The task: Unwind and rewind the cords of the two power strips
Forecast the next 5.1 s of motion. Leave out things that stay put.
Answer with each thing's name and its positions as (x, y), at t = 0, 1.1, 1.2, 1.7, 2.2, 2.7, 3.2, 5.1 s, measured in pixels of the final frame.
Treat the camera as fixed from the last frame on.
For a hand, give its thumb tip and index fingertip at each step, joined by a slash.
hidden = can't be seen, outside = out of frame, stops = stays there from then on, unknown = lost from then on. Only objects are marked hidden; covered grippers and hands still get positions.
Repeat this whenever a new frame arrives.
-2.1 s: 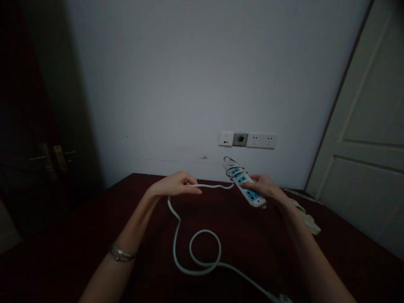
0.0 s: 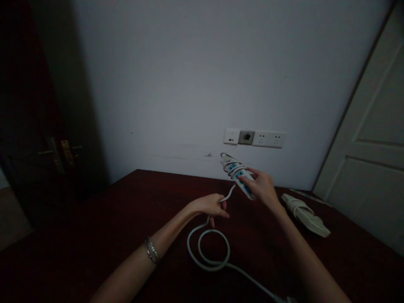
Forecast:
white power strip with blue sockets: (240, 177) (220, 213) (221, 218) (238, 221) (227, 190) (233, 181) (236, 178) outside
left hand: (229, 219)/(226, 210) (218, 196)/(216, 195) (216, 199)/(215, 197) (217, 204)/(219, 205) (222, 196)/(220, 199) (222, 227)/(233, 224) (196, 300)/(202, 302) outside
right hand: (240, 175)/(246, 169) (236, 209)/(221, 206) (238, 217)/(222, 210) (252, 219)/(233, 203) (234, 193)/(226, 181) (238, 182)/(236, 176) (240, 178)/(239, 172) outside/(189, 278)

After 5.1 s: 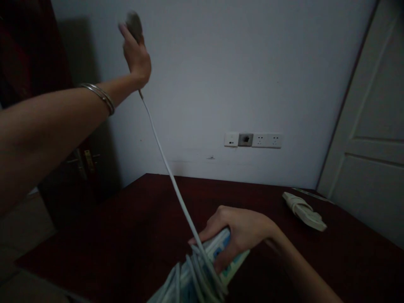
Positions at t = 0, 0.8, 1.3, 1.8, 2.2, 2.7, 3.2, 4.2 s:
white power strip with blue sockets: (201, 271) (211, 189) (218, 176) (219, 176) (216, 179) (216, 182) (215, 185) (254, 169)
right hand: (217, 274)/(189, 247) (230, 194)/(216, 169) (228, 177)/(221, 164) (229, 174)/(232, 173) (227, 175)/(232, 175) (227, 180)/(232, 178) (226, 180)/(240, 185) (264, 168)/(272, 169)

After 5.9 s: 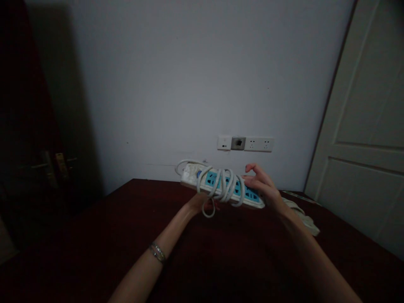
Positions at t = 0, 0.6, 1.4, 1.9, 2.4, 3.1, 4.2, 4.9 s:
white power strip with blue sockets: (222, 186) (252, 163) (199, 238) (200, 260) (226, 192) (230, 181) (217, 202) (215, 203)
left hand: (214, 195)/(217, 194) (207, 180)/(212, 178) (197, 164)/(201, 157) (220, 182)/(226, 183) (224, 196)/(224, 193) (232, 192)/(240, 199) (230, 217)/(227, 195) (218, 178)/(217, 180)
right hand: (245, 180)/(249, 172) (266, 165)/(278, 168) (212, 214)/(214, 214) (221, 212)/(227, 214) (244, 177)/(252, 181) (244, 180)/(249, 180) (226, 190)/(229, 190) (222, 187)/(222, 174)

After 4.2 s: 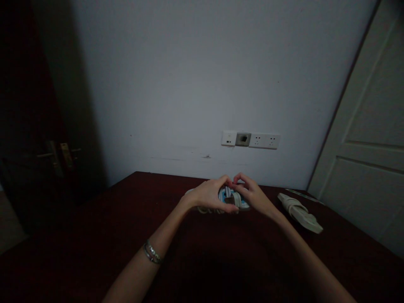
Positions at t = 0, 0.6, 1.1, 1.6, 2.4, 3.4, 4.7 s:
left hand: (236, 212)/(233, 190) (225, 173)/(223, 175) (219, 171)/(220, 171) (222, 179)/(231, 184) (230, 184)/(230, 179) (227, 181)/(224, 174) (224, 187)/(229, 182)
right hand: (232, 186)/(234, 185) (228, 182)/(228, 169) (235, 175)/(235, 172) unknown

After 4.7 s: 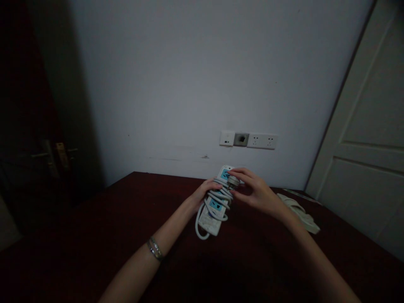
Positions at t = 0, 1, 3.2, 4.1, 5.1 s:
white power strip with blue sockets: (218, 200) (208, 187) (271, 201) (274, 206) (274, 206)
left hand: (221, 187)/(226, 183) (209, 180)/(208, 177) (200, 194)/(201, 192) (198, 198)/(199, 194) (188, 210)/(189, 203)
right hand: (234, 191)/(226, 175) (208, 206)/(213, 185) (270, 202)/(277, 206) (218, 211)/(223, 198) (216, 214)/(216, 211)

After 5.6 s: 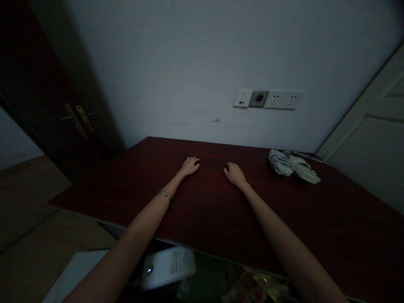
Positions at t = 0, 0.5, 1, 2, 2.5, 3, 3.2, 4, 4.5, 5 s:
white power strip with blue sockets: (280, 163) (280, 163) (279, 160) (236, 151) (214, 158) (196, 154) (192, 154) (198, 160) stops
plain off-white power strip: (302, 169) (302, 169) (302, 169) (302, 169) (302, 169) (302, 169) (302, 169) (301, 166) (262, 157) (231, 162)
left hand: (199, 165)/(201, 161) (198, 165)/(200, 161) (197, 163)/(200, 160) (215, 155)/(215, 156) (216, 157)/(214, 156) (194, 152)/(193, 150) (192, 153)/(190, 151) (197, 158)/(195, 156) stops
right hand: (225, 168)/(225, 167) (228, 165)/(228, 161) (278, 159)/(291, 156) (240, 163)/(243, 151) (217, 177)/(215, 160) (281, 159)/(290, 151) (300, 164)/(316, 161) (294, 169)/(309, 171) (262, 161)/(270, 156) (234, 170)/(238, 162)

